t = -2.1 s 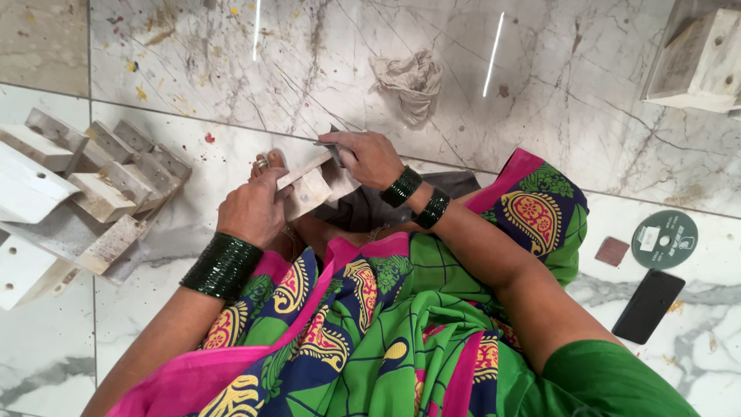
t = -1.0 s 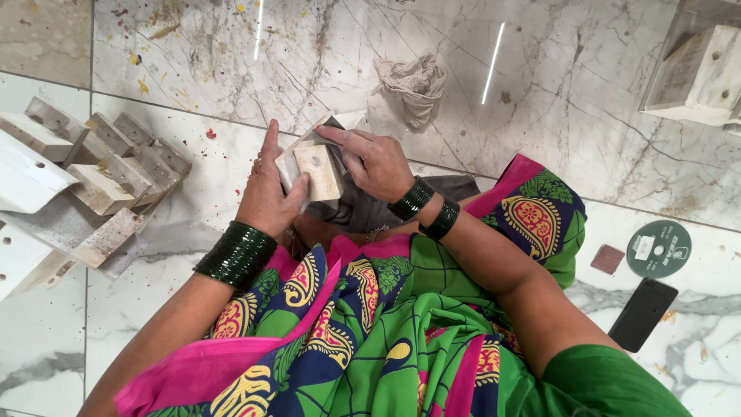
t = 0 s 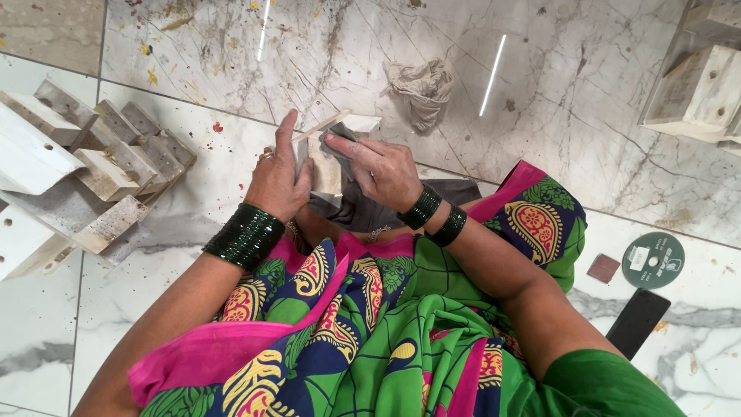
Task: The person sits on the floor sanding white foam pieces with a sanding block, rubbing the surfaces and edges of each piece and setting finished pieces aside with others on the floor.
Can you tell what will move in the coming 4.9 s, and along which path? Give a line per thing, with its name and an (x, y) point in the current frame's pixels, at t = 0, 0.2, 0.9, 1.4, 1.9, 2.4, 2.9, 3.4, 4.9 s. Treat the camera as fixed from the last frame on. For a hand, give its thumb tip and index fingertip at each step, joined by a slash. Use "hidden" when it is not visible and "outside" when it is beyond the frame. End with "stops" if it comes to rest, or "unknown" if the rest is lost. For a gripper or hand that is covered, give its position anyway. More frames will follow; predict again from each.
white bracket piece with two blocks: (328, 156) (331, 153) (333, 145) (328, 112) (350, 108) (349, 108) (312, 118) (321, 110) (337, 115)
dark gray sanding block: (337, 141) (334, 148) (336, 125) (334, 104) (358, 115) (358, 140) (410, 100) (400, 104) (364, 124)
left hand: (308, 164)/(285, 108) (308, 166)/(289, 118) (313, 139)/(287, 96) (305, 82)/(302, 73) (335, 71)/(335, 69) (333, 74)/(329, 65) (277, 119)/(265, 99) (257, 108)/(266, 102) (304, 146)/(299, 133)
right hand: (355, 160)/(329, 135) (349, 171)/(323, 150) (352, 141)/(328, 121) (348, 120)/(326, 97) (370, 123)/(350, 102) (374, 157)/(351, 136) (416, 106)/(410, 86) (403, 107)/(402, 86) (378, 131)/(365, 111)

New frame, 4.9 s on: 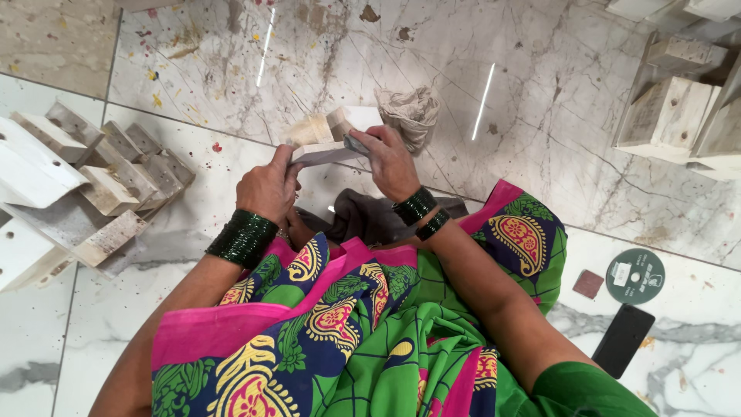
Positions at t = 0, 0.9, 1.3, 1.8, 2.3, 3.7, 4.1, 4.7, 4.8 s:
white bracket piece with two blocks: (331, 137) (344, 140) (346, 141) (349, 146) stops
dark gray sanding block: (357, 145) (372, 146) (374, 140) (374, 138) (377, 155) stops
left hand: (300, 165)/(294, 153) (309, 166)/(308, 152) (316, 167)/(314, 153) (314, 171)/(321, 155) stops
right hand: (370, 152)/(357, 133) (378, 150)/(373, 137) (381, 140)/(383, 129) (383, 138)/(383, 135) (378, 147)/(379, 143) (377, 153)/(377, 150) stops

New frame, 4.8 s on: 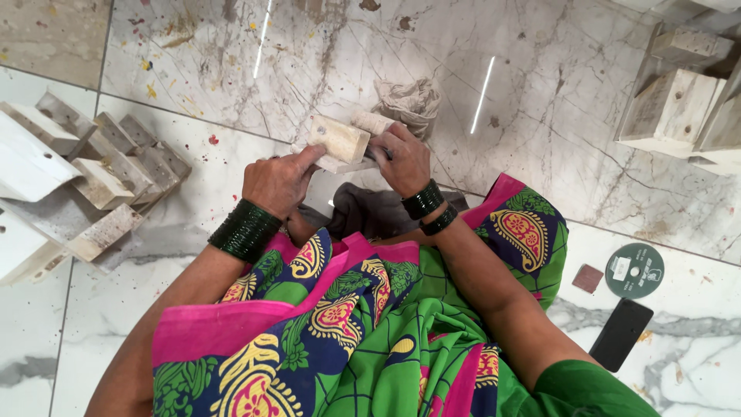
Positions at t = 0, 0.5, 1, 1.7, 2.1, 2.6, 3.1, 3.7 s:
white bracket piece with two blocks: (347, 140) (347, 140) (344, 139) (342, 138) (339, 135) (349, 137) (352, 134) (402, 117)
left hand: (315, 168)/(321, 150) (315, 166)/(318, 148) (315, 166)/(315, 149) (314, 165)/(315, 149) (302, 166)/(300, 149) (308, 167)/(322, 153) (310, 161)/(325, 147) (341, 157)/(356, 113)
right hand: (374, 146)/(374, 142) (374, 146)/(373, 142) (375, 145)/(373, 140) (375, 142)/(375, 139) (370, 142)/(372, 139) (379, 139)/(380, 136) (381, 149)/(381, 142) (397, 149)/(401, 128)

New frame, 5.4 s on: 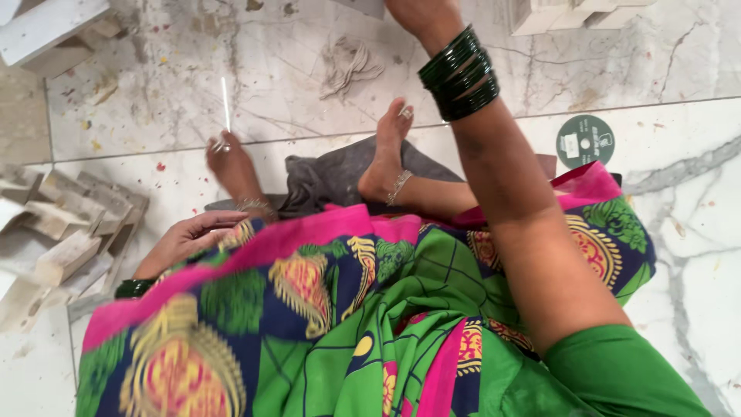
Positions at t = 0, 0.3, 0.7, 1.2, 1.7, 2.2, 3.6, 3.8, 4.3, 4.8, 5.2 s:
white bracket piece with two blocks: hidden (331, 9) (297, 49) (302, 63) (305, 76) (293, 77) (311, 89) (314, 92) (318, 94) (313, 87) (316, 94)
dark gray sanding block: hidden hidden (331, 51) (318, 59) (307, 66) (297, 73) (322, 65) (324, 59) (318, 59) (315, 54) (350, 52)
left hand: (235, 253)/(249, 236) (266, 228)/(279, 210) (67, 199)/(56, 194) (197, 193)/(190, 174) (344, 201)/(333, 199) (362, 223)/(353, 211) (287, 129)/(266, 88) (295, 133)/(266, 82) (299, 128)/(276, 86) (298, 115)/(258, 61) (303, 124)/(280, 88)

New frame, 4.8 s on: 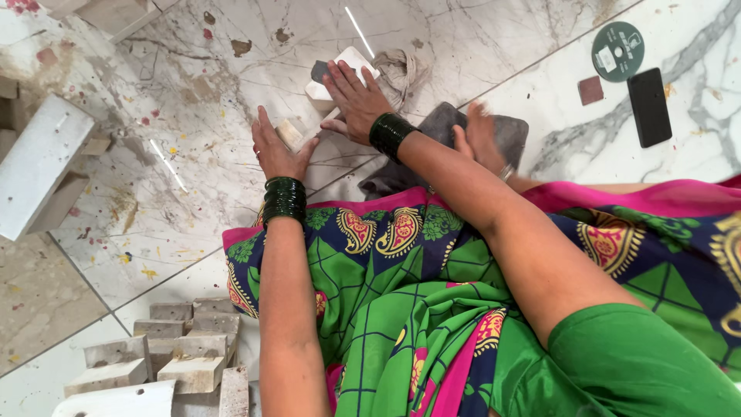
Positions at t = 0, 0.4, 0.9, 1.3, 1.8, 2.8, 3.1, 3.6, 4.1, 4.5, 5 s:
white bracket piece with two blocks: (323, 107) (325, 112) (330, 110) (321, 95) (338, 115) (296, 79) (241, 68) (174, 75) (162, 82) (161, 77) (287, 71)
dark gray sanding block: (322, 73) (352, 54) (352, 61) (362, 56) (392, 100) (361, 100) (385, 86) (423, 66) (359, 98) (300, 187) (351, 176)
crumpled beige rag: (397, 75) (397, 75) (397, 75) (397, 75) (397, 75) (373, 91) (323, 115) (432, 73) (370, 85) (309, 166) (342, 172)
left hand: (318, 142)/(257, 104) (325, 148)/(286, 122) (324, 153)/(289, 132) (313, 149)/(277, 115) (328, 166)/(275, 129) (320, 141)/(275, 122) (294, 143)/(238, 129) (268, 134)/(228, 129) (260, 139)/(221, 132) (263, 136)/(226, 130) (314, 129)/(255, 107)
right hand: (315, 122)/(322, 68) (335, 105)/(348, 55) (354, 81)/(356, 67) (364, 69)/(364, 35) (396, 108)/(390, 73) (355, 99)/(342, 85) (312, 124)/(304, 118) (415, 70)/(427, 35) (347, 118)/(352, 81) (301, 190)/(293, 172) (349, 183)/(344, 166)

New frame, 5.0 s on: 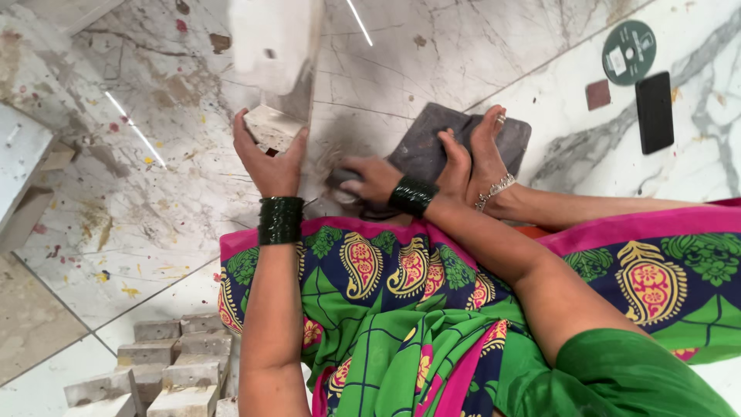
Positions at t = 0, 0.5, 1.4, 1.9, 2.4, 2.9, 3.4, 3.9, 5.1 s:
white bracket piece with two blocks: (274, 67) (340, 108) (342, 86) (351, 89) (357, 92) stops
dark gray sanding block: (344, 178) (335, 190) (300, 129) (299, 125) (295, 126) hidden hidden hidden (306, 137)
crumpled beige rag: (336, 176) (329, 199) (331, 187) stops
left hand: (305, 132)/(240, 108) (329, 164)/(281, 115) (316, 139)/(276, 99) (325, 137)/(281, 109) (324, 140)/(290, 110) stops
right hand: (342, 186)/(337, 167) (342, 200)/(327, 183) (307, 149)/(290, 123) (300, 128)/(284, 109) (300, 145)/(280, 121) (285, 155)/(270, 107) (281, 159)/(271, 110) (290, 157)/(272, 117) (297, 154)/(286, 107)

